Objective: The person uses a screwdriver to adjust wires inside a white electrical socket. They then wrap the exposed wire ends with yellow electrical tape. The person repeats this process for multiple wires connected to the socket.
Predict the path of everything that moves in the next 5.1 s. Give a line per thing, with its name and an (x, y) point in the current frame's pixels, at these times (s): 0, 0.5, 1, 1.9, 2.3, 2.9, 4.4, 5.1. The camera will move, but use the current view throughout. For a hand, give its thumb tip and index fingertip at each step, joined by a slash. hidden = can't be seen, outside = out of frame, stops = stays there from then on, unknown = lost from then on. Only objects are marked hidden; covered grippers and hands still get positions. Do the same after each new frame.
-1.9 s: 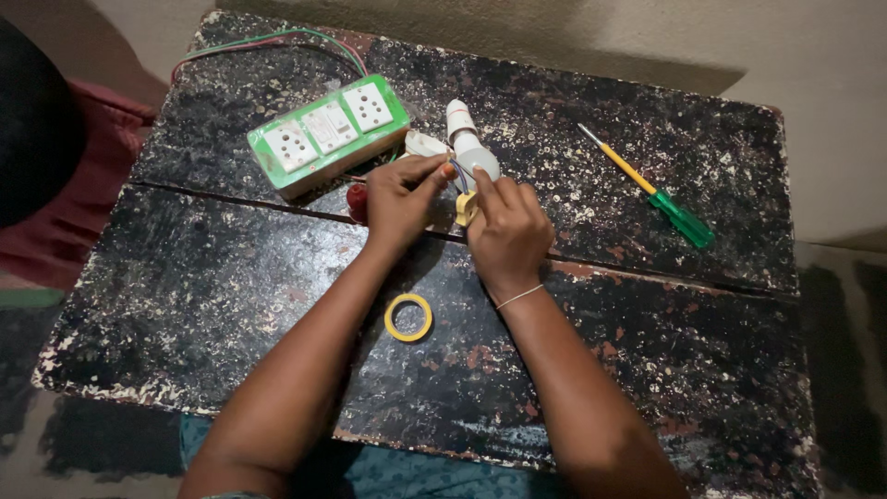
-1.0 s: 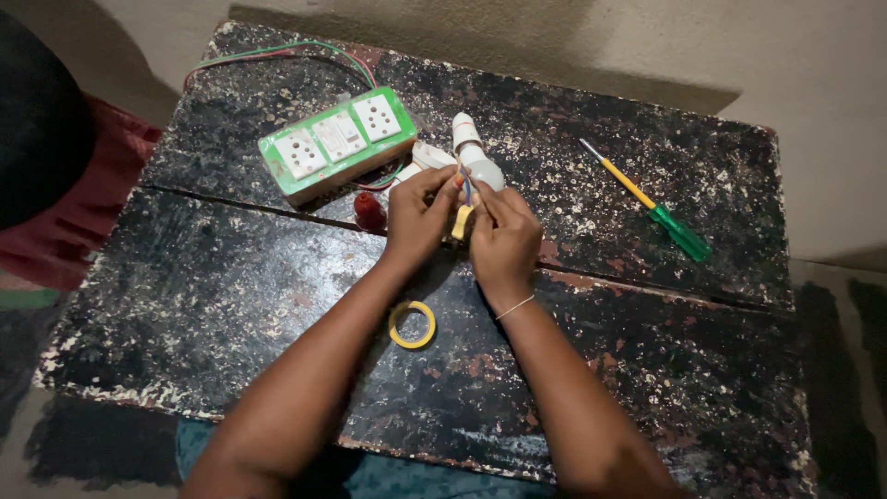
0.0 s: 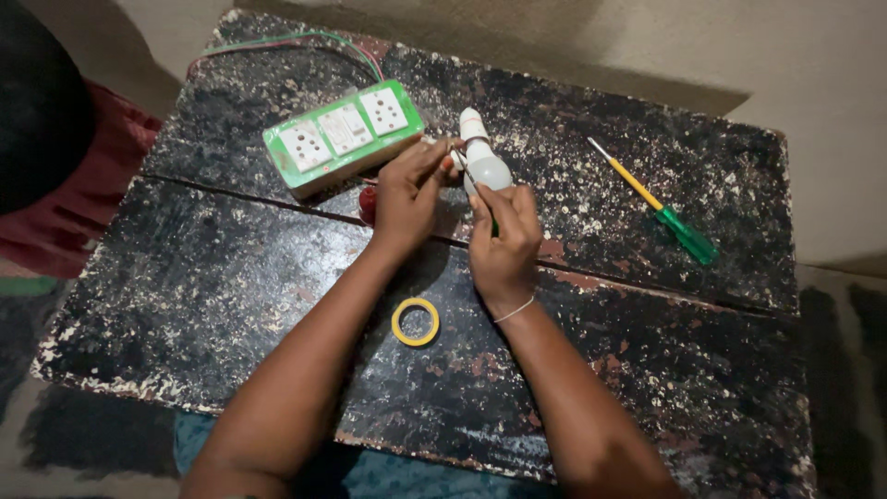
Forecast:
left hand: (444, 164)/(459, 141) (452, 158)/(465, 158) (449, 164)/(456, 144) (454, 166)/(467, 161) (444, 162)/(457, 145) (455, 170)/(468, 157) (458, 168)/(465, 149) (460, 176)/(468, 159)
right hand: (477, 201)/(479, 185) (481, 198)/(463, 204) (471, 197)/(478, 190) (471, 196)/(454, 193) (476, 193)/(476, 177) (475, 193)/(476, 182) (476, 201)/(481, 195) (480, 201)/(484, 199)

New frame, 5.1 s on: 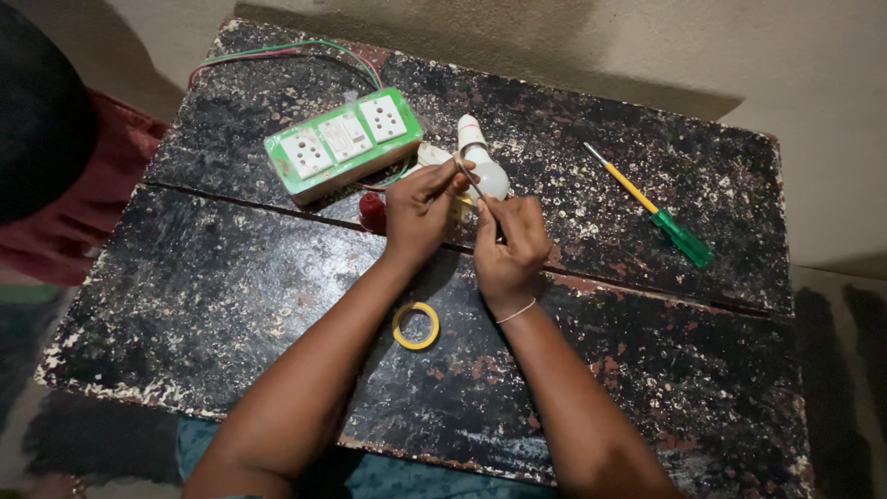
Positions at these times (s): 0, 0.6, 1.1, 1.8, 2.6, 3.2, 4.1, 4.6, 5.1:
small green-handled screwdriver: (491, 213) (479, 222) (495, 203) (492, 209) (518, 200) (485, 208) (485, 209) (482, 210) (474, 220)
yellow electrical plug with wires: (463, 205) (460, 209) (459, 212) (458, 216) (461, 224) (449, 209) (456, 209) (455, 222) (455, 221)
left hand: (461, 180)/(469, 163) (453, 181)/(472, 163) (444, 195)/(456, 166) (461, 171)/(468, 165) (469, 179)/(479, 169) (448, 163)/(459, 149) (460, 171)/(471, 164) (457, 179)/(459, 170) (454, 181)/(464, 169)
right hand: (481, 204)/(485, 202) (481, 204)/(475, 212) (492, 200)/(494, 196) (481, 201)/(487, 203) (511, 182)/(508, 195) (474, 200)/(474, 187) (478, 197)/(474, 190) (488, 210)/(483, 199) (476, 203)/(465, 221)

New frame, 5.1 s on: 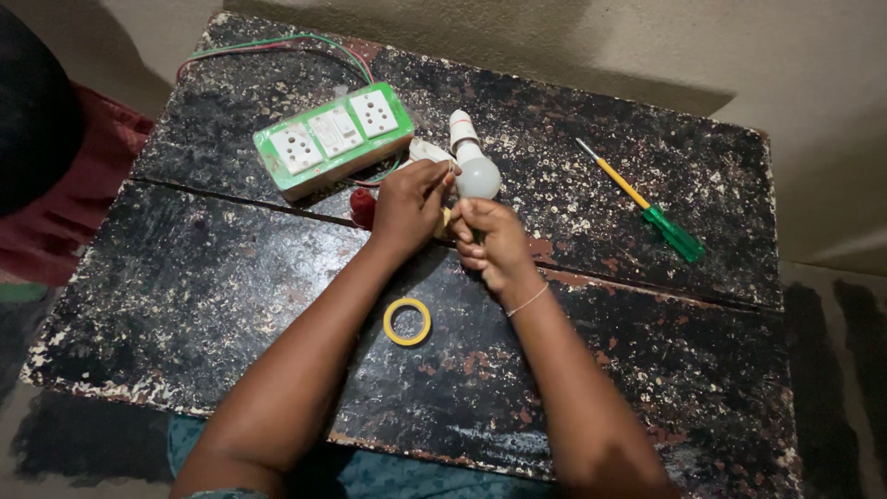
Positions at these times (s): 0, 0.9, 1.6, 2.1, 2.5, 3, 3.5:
small green-handled screwdriver: (466, 218) (467, 215) (507, 199) (505, 205) (512, 197) (505, 201) (503, 202)
yellow electrical plug with wires: (446, 218) (445, 229) (462, 228) (455, 224) (467, 235) (464, 229) (460, 230)
left hand: (445, 179)/(455, 166) (449, 184)/(460, 176) (469, 188)/(475, 174) (463, 187)/(472, 173) (471, 204)/(477, 180) (463, 185)/(470, 175) (460, 182)/(461, 175)
right hand: (467, 201)/(456, 218) (468, 204)/(458, 217) (480, 185)/(480, 182) (476, 186)/(480, 182) (493, 182)/(485, 187) (475, 189)/(476, 187) (471, 192)/(472, 185)

